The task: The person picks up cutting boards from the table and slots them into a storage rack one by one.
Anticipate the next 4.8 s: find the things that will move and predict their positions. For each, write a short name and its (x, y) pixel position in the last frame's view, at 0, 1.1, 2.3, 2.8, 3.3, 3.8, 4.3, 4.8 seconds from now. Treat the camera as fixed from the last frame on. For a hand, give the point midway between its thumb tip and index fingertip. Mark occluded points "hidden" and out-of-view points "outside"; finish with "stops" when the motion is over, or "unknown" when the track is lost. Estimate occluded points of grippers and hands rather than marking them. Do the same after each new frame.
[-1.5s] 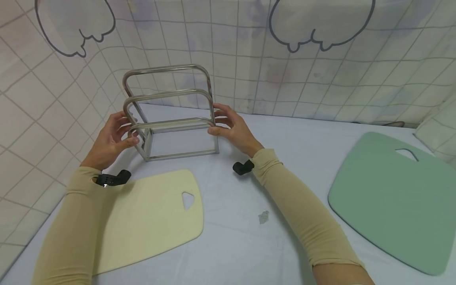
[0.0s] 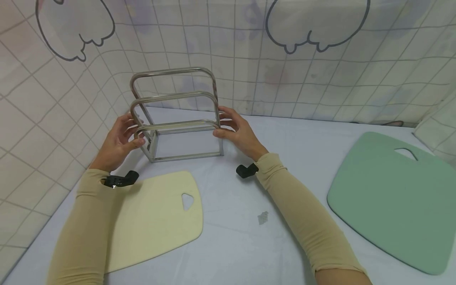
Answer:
metal cutting board rack: (178, 116) (184, 115) (196, 114) (201, 113) (206, 113) (212, 112) (216, 112) (218, 113)
left hand: (146, 129) (152, 128) (164, 125) (168, 124) (173, 124) (179, 123) (183, 122) (185, 122)
right hand: (216, 121) (222, 121) (233, 120) (237, 120) (242, 121) (248, 121) (252, 121) (254, 121)

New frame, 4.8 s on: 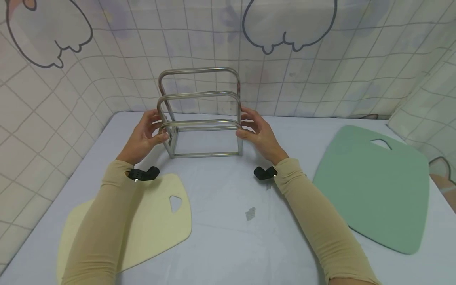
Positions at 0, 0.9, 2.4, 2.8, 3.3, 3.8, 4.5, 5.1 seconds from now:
metal cutting board rack: (202, 114) (207, 113) (216, 112) (216, 112) (217, 113) (217, 112) (220, 112) (225, 112)
left hand: (169, 124) (175, 123) (183, 122) (183, 123) (183, 123) (184, 123) (186, 123) (190, 122)
right hand: (237, 121) (243, 122) (251, 122) (252, 122) (252, 122) (252, 122) (256, 123) (260, 122)

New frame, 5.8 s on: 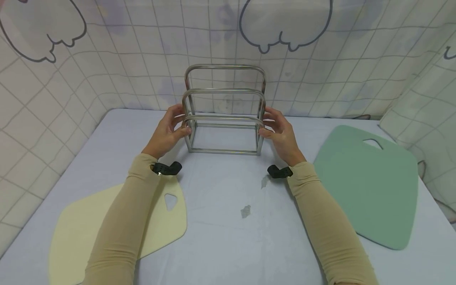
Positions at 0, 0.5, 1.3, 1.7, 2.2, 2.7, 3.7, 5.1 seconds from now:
right hand: (260, 121) (261, 120) (262, 120) (262, 120) (264, 119) (264, 118) (264, 119) (277, 117)

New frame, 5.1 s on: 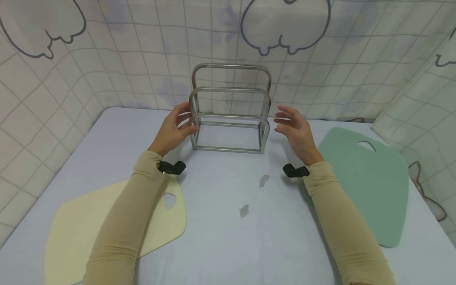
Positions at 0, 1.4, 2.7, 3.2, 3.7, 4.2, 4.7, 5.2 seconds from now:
left hand: (196, 117) (193, 105) (191, 95) (201, 92) (217, 96) (230, 104) (241, 113) (252, 121)
right hand: (275, 118) (289, 120) (320, 118) (331, 121) (334, 125) (323, 133) (322, 139) (324, 151)

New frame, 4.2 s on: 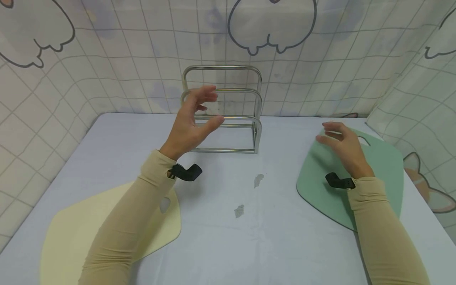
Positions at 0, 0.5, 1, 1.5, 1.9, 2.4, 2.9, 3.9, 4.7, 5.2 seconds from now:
green cutting board: (352, 180) (352, 180) (352, 180) (348, 178) (343, 177) (336, 176) stops
left hand: (219, 105) (230, 113) (242, 121) (254, 130) (259, 136) (266, 141) (274, 147) (280, 146) (287, 146) (288, 147)
right hand: (316, 130) (315, 136) (318, 148) (318, 149) unknown

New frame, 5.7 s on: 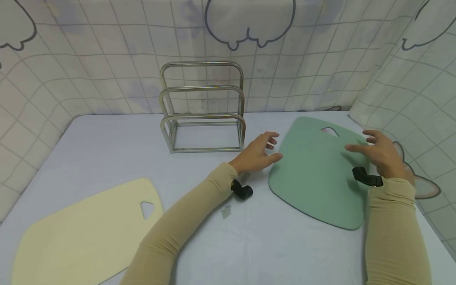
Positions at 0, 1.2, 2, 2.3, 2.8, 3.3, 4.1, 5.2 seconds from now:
left hand: (277, 145) (278, 144) (279, 137) (280, 129) (276, 120) (276, 119) (277, 120) (279, 126)
right hand: (351, 137) (357, 146) (359, 152) (358, 153) stops

